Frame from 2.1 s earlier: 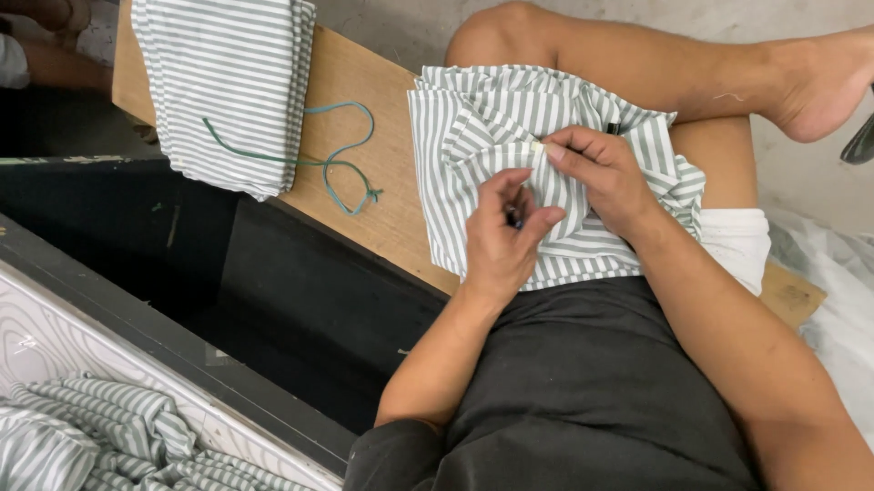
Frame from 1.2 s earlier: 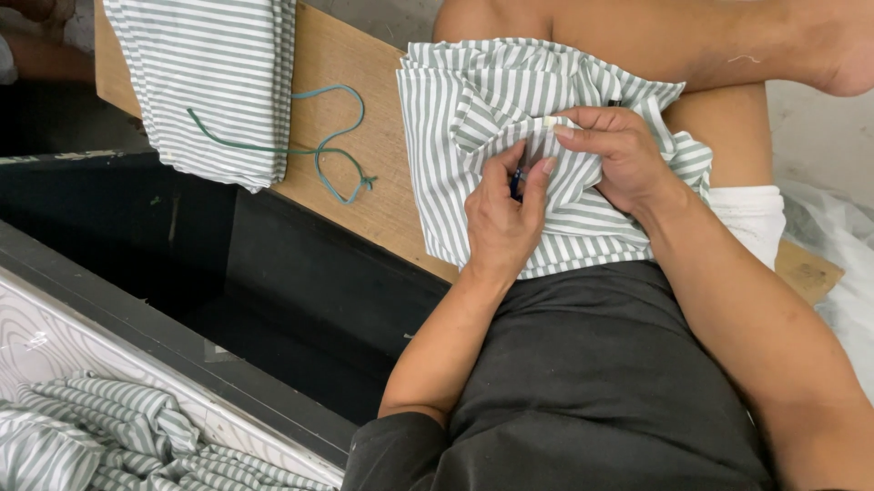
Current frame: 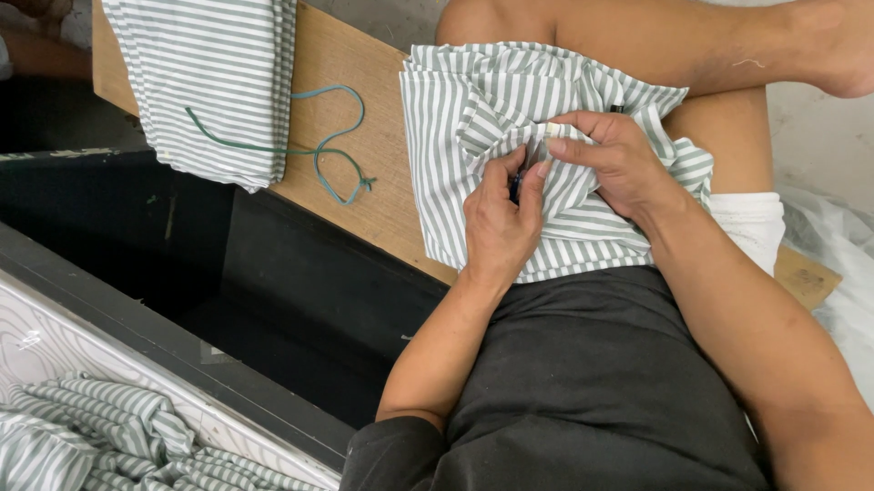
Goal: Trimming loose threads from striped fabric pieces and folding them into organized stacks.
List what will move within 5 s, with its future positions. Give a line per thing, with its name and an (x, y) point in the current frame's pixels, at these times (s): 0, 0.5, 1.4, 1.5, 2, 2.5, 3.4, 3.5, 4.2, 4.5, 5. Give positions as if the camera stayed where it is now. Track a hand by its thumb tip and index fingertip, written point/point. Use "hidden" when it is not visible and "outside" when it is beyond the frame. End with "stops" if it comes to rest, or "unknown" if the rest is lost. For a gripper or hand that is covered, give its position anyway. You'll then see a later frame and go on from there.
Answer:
blue-handled thread snips: (516, 181) (518, 181) (519, 182) (519, 182) (522, 187) (543, 197) (543, 180) stops
green-and-white striped fabric piece: (554, 160) (556, 160) (556, 159) (555, 160) (557, 159) (544, 151) (543, 145) stops
left hand: (542, 166)/(521, 156) (545, 167)/(522, 156) (545, 167)/(523, 155) (545, 166)/(524, 154) (553, 173)/(528, 155) (576, 193)/(556, 166) (566, 182)/(545, 156) stops
right hand: (552, 139)/(544, 127) (552, 129)/(544, 127) (551, 130)/(545, 131) (551, 133)/(545, 132) (566, 142)/(552, 128) (560, 145)/(556, 126) stops

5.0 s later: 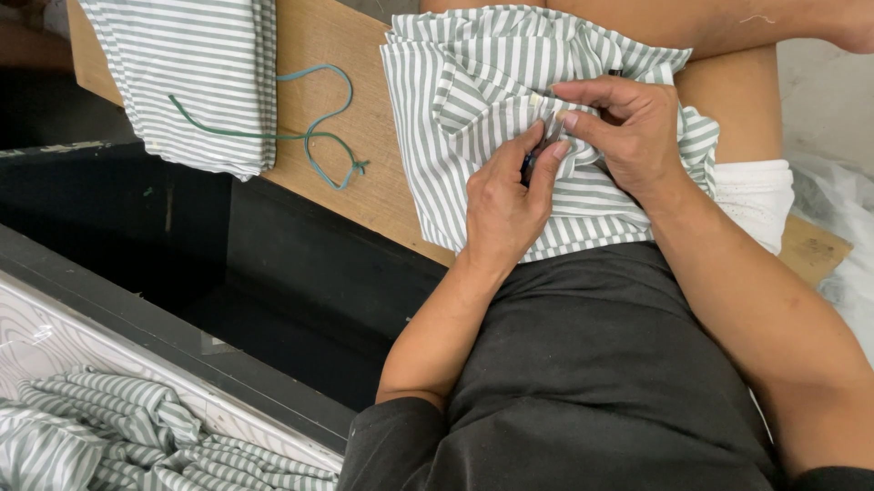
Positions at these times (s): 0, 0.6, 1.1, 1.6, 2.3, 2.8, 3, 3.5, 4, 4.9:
blue-handled thread snips: (535, 153) (535, 153) (534, 154) (533, 150) (500, 153) (476, 125) (481, 138) (518, 163) (531, 168) (526, 161)
green-and-white striped fabric piece: (537, 115) (536, 115) (535, 114) (535, 112) (548, 138) (538, 139) (540, 144) (561, 138) (567, 130) (564, 128)
left hand: (560, 155)/(538, 125) (560, 154)/(540, 127) (558, 154)/(537, 128) (551, 145)/(538, 131) (522, 139)/(497, 116) (486, 122)/(463, 97) (494, 131)/(473, 104) (547, 141)/(524, 111) (560, 145)/(540, 111) (551, 143)/(529, 107)
right hand: (558, 113)/(559, 90) (558, 114)/(560, 91) (558, 117)/(559, 91) (561, 119)/(559, 89) (548, 107)/(542, 92) (538, 96)/(537, 95) (535, 100)/(526, 95) (566, 90)/(551, 87) (573, 88)/(557, 90) (569, 89)/(553, 96)

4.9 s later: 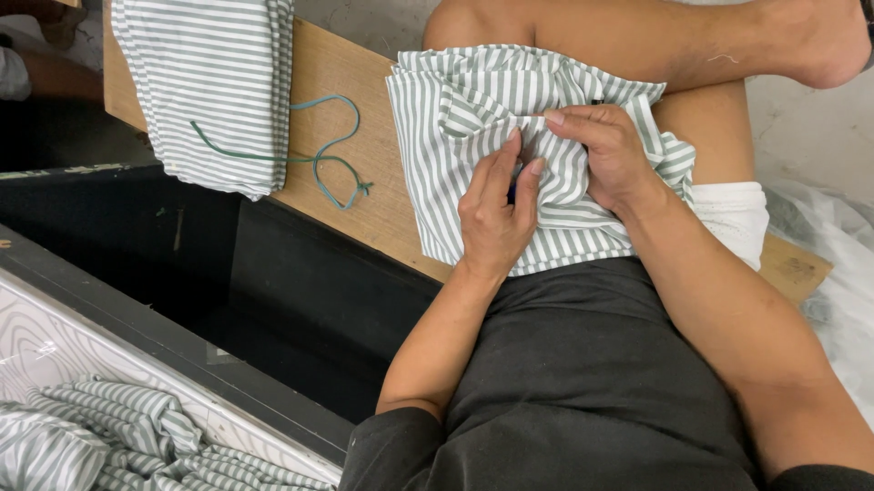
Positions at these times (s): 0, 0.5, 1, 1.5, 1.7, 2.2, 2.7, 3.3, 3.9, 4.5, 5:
blue-handled thread snips: (515, 180) (521, 181) (521, 180) (521, 182) (521, 182) (524, 172) (503, 178) (521, 204) (501, 211) (481, 197) (504, 217)
green-and-white striped fabric piece: (549, 151) (553, 152) (553, 152) (554, 153) (555, 153) (557, 149) (548, 173) (552, 171) (552, 178) (537, 174) (549, 174)
left hand: (537, 163)/(516, 132) (545, 164)/(526, 136) (546, 163)/(525, 134) (545, 164)/(526, 133) (546, 165)/(526, 135) (552, 160)/(524, 129) (525, 155)/(514, 145) (530, 172)/(527, 169) (530, 182)/(517, 178) (486, 171)/(485, 175) (521, 178)/(517, 172)
right hand: (554, 118)/(540, 124) (557, 114)/(541, 121) (558, 116)/(545, 124) (560, 116)/(547, 128) (560, 114)/(547, 125) (559, 110)/(547, 117) (541, 131)/(526, 139) (560, 135)/(540, 141) (575, 138)/(549, 143) (569, 144)/(543, 148) (572, 137)/(543, 148)

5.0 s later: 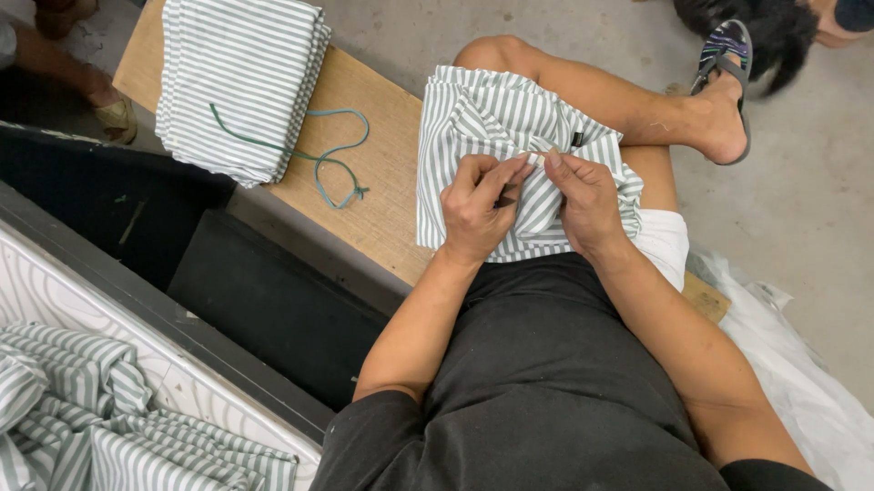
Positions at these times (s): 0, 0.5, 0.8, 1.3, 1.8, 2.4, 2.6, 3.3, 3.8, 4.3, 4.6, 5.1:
blue-handled thread snips: (505, 195) (505, 194) (509, 189) (515, 187) (492, 183) (506, 196) (520, 211) (509, 179) (473, 181) (466, 169) (470, 190) (456, 163)
green-and-white striped fabric piece: (538, 175) (530, 176) (529, 167) (533, 165) (527, 166) (534, 167) (532, 162) (528, 176) (522, 178) (519, 170) (523, 164) (524, 162)
left hand: (522, 165)/(521, 157) (514, 164)/(517, 163) (508, 162)/(512, 162) (503, 172)/(516, 166) (499, 162)/(501, 158) (524, 171)/(520, 167) (528, 180)/(530, 178) (493, 169)/(505, 161) (507, 169)/(502, 117) (492, 158)/(498, 151) (500, 168)/(510, 170) (490, 170)/(461, 125)
right hand: (554, 156)/(530, 164) (543, 163)/(524, 173) (530, 166)/(519, 171) (532, 181)/(535, 174) (534, 177)/(536, 166) (549, 167)/(538, 163) (539, 165)/(531, 176) (539, 162)/(542, 190) (558, 164)/(530, 179) (549, 164)/(568, 147) (572, 145)/(526, 201) (558, 162)/(549, 174)

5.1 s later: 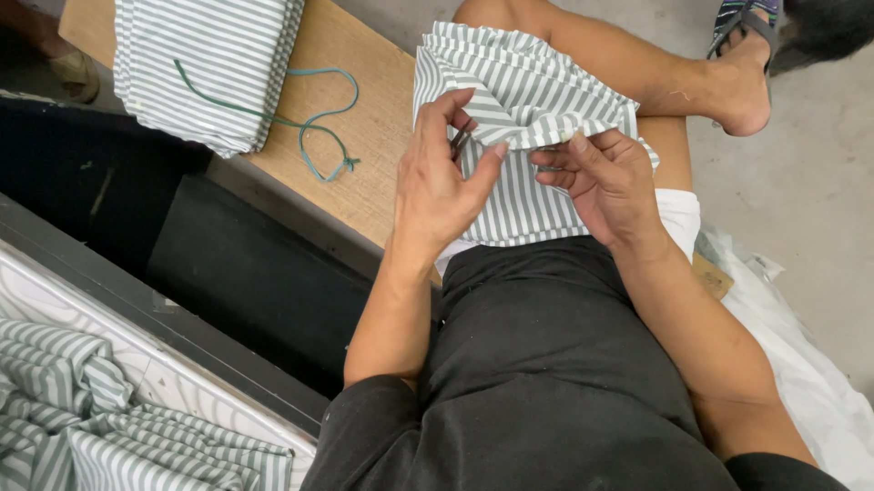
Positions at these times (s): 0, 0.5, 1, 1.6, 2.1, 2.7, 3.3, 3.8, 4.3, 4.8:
blue-handled thread snips: (460, 139) (535, 177) (535, 175) (531, 171) (520, 161) (520, 170) (504, 162) (496, 161) (502, 179) (508, 186)
green-and-white striped fabric piece: (535, 136) (542, 139) (541, 137) (540, 136) (541, 135) (540, 141) (541, 140) (534, 144) (527, 153) (526, 152)
left hand: (499, 147)/(467, 95) (541, 196)/(535, 145) (542, 189)/(531, 143) (537, 185)/(528, 145) (532, 171)/(519, 128) (517, 164)/(525, 145) (527, 154)/(528, 146) (524, 162)/(518, 144) (505, 188)/(503, 181) (506, 194)/(507, 189)
right hand: (574, 138)/(562, 151) (557, 145)/(586, 154) (557, 152)/(583, 166) (558, 150)/(580, 167) (559, 151)/(580, 165) (538, 159)/(567, 169) (570, 137)/(584, 146) (534, 161)/(529, 164) (529, 158)/(524, 163) (525, 158)/(518, 160)

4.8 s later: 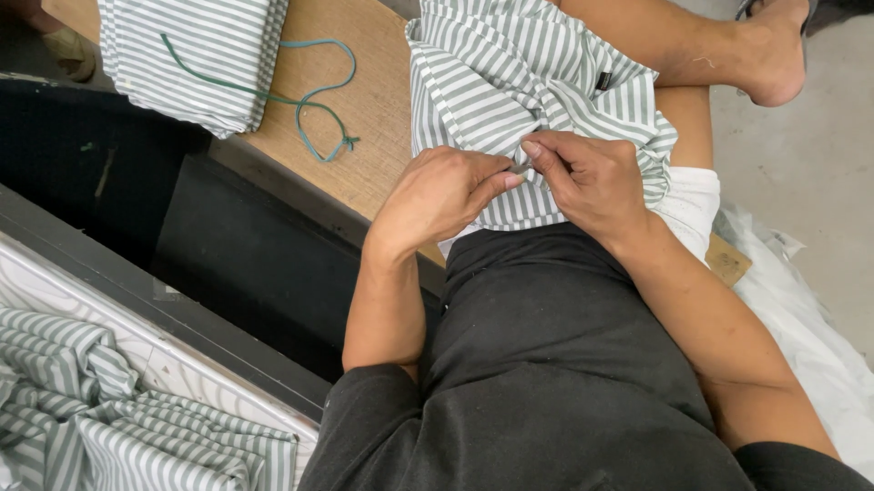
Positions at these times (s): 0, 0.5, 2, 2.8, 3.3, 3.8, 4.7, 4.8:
blue-handled thread snips: (515, 168) (518, 153) (510, 149) (489, 162) (523, 176) (548, 174) stops
green-and-white striped fabric piece: (535, 131) (543, 118) (558, 130) (546, 147) (558, 129) stops
left hand: (513, 177)/(514, 171) (552, 194)/(527, 149) (547, 191)/(516, 138) (513, 172)/(511, 165) (569, 182)/(551, 124) (572, 177)/(563, 132) (564, 175)/(555, 135) (566, 175)/(556, 134)
right hand: (534, 137)/(526, 140) (560, 120)/(549, 126) outside (591, 160)/(585, 173) (596, 142)/(588, 128) (581, 152)/(582, 135) (572, 152)/(573, 140) (574, 152)/(577, 142)

